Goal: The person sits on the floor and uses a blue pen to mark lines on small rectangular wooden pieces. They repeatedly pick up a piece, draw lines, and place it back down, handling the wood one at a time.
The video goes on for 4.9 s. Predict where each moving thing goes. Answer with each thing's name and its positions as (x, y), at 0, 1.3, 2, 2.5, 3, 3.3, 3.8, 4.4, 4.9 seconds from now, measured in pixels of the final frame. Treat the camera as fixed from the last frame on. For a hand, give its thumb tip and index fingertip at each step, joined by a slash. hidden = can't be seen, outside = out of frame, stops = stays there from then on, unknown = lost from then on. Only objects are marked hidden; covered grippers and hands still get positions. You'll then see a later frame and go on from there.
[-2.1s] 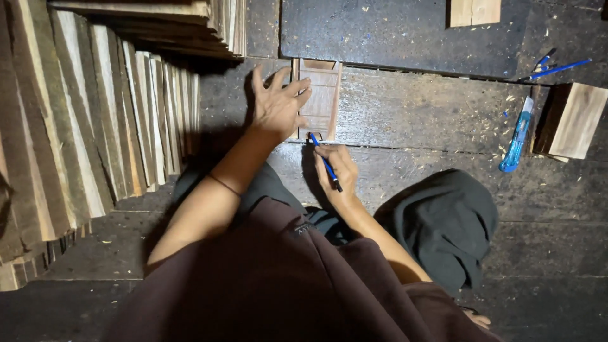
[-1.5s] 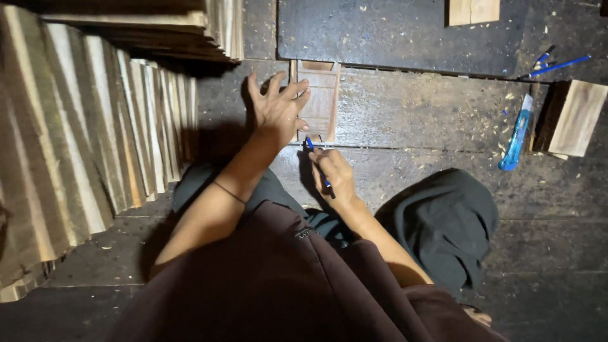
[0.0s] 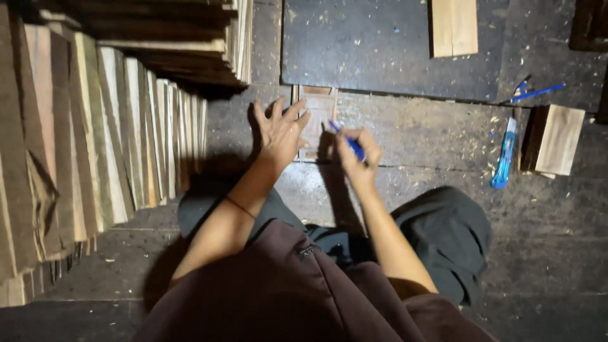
blue pen: (348, 141) hidden (338, 82) (330, 74) (318, 151) (367, 172) (366, 176) (365, 164) (367, 167)
reddish-brown wooden piece: (314, 123) (314, 123) (314, 123) (314, 123) (314, 123) (313, 123) (325, 140) outside outside
clear plastic template: (317, 124) (317, 124) (317, 124) (317, 124) (315, 125) (362, 138) (367, 144) (368, 148) (374, 152)
left hand: (305, 144)/(307, 115) (300, 142)/(306, 117) (302, 144)/(309, 117) (298, 138)/(307, 117) (280, 129)/(289, 106) (297, 145)/(284, 119) (335, 174)/(302, 122) outside (24, 265)/outside
right hand: (338, 135)/(340, 136) (327, 95)/(327, 89) (319, 86)/(320, 86) (313, 83)/(316, 83) (292, 145)/(318, 115) (344, 163)/(367, 143) (346, 165)/(372, 146) (350, 169)/(374, 153) (353, 169)/(373, 155)

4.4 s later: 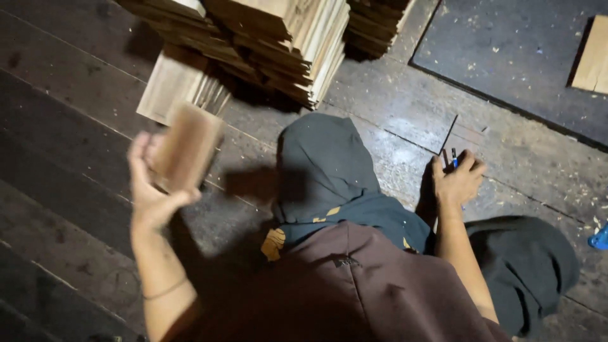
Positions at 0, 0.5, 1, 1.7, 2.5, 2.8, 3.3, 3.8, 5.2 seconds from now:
blue pen: (455, 161) (456, 164) outside outside (454, 178) (480, 157) (461, 143) (446, 138) (437, 136)
reddish-brown wooden piece: (187, 149) (179, 80) hidden hidden hidden hidden hidden hidden hidden
clear plastic template: (466, 143) (472, 148) (472, 140) (472, 140) (472, 140) (472, 140) (472, 140) (464, 142) (433, 105)
wooden piece with dark streak: outside outside outside outside (462, 122) (441, 106) (438, 107) (430, 110) (427, 106)
left hand: (200, 193)/(139, 131) (187, 107)/(161, 63) (335, 143)/(325, 122) (424, 124)/(432, 107) (423, 115)/(423, 99) (431, 108)/(429, 90) (421, 96)/(432, 101) (410, 148)/(422, 110) (406, 121)/(413, 100)
right hand: (437, 161)/(469, 153) (441, 161)/(467, 156) (589, 185)/outside outside (492, 154)/(457, 150) (482, 127)/(467, 127) (445, 126)/(455, 115) (431, 135)/(442, 134) (416, 133)/(442, 127)

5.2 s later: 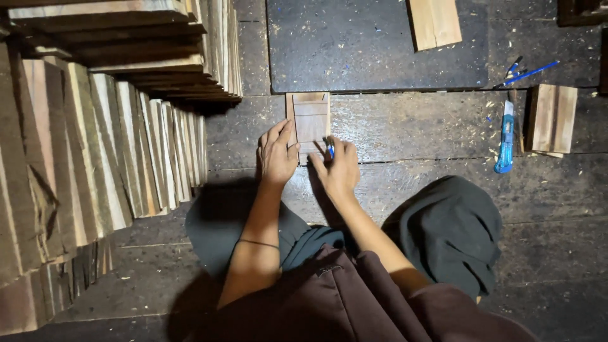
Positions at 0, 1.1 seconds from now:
left hand: (297, 146)/(292, 124) (303, 135)/(304, 145)
right hand: (311, 156)/(330, 139) (332, 151)/(330, 151)

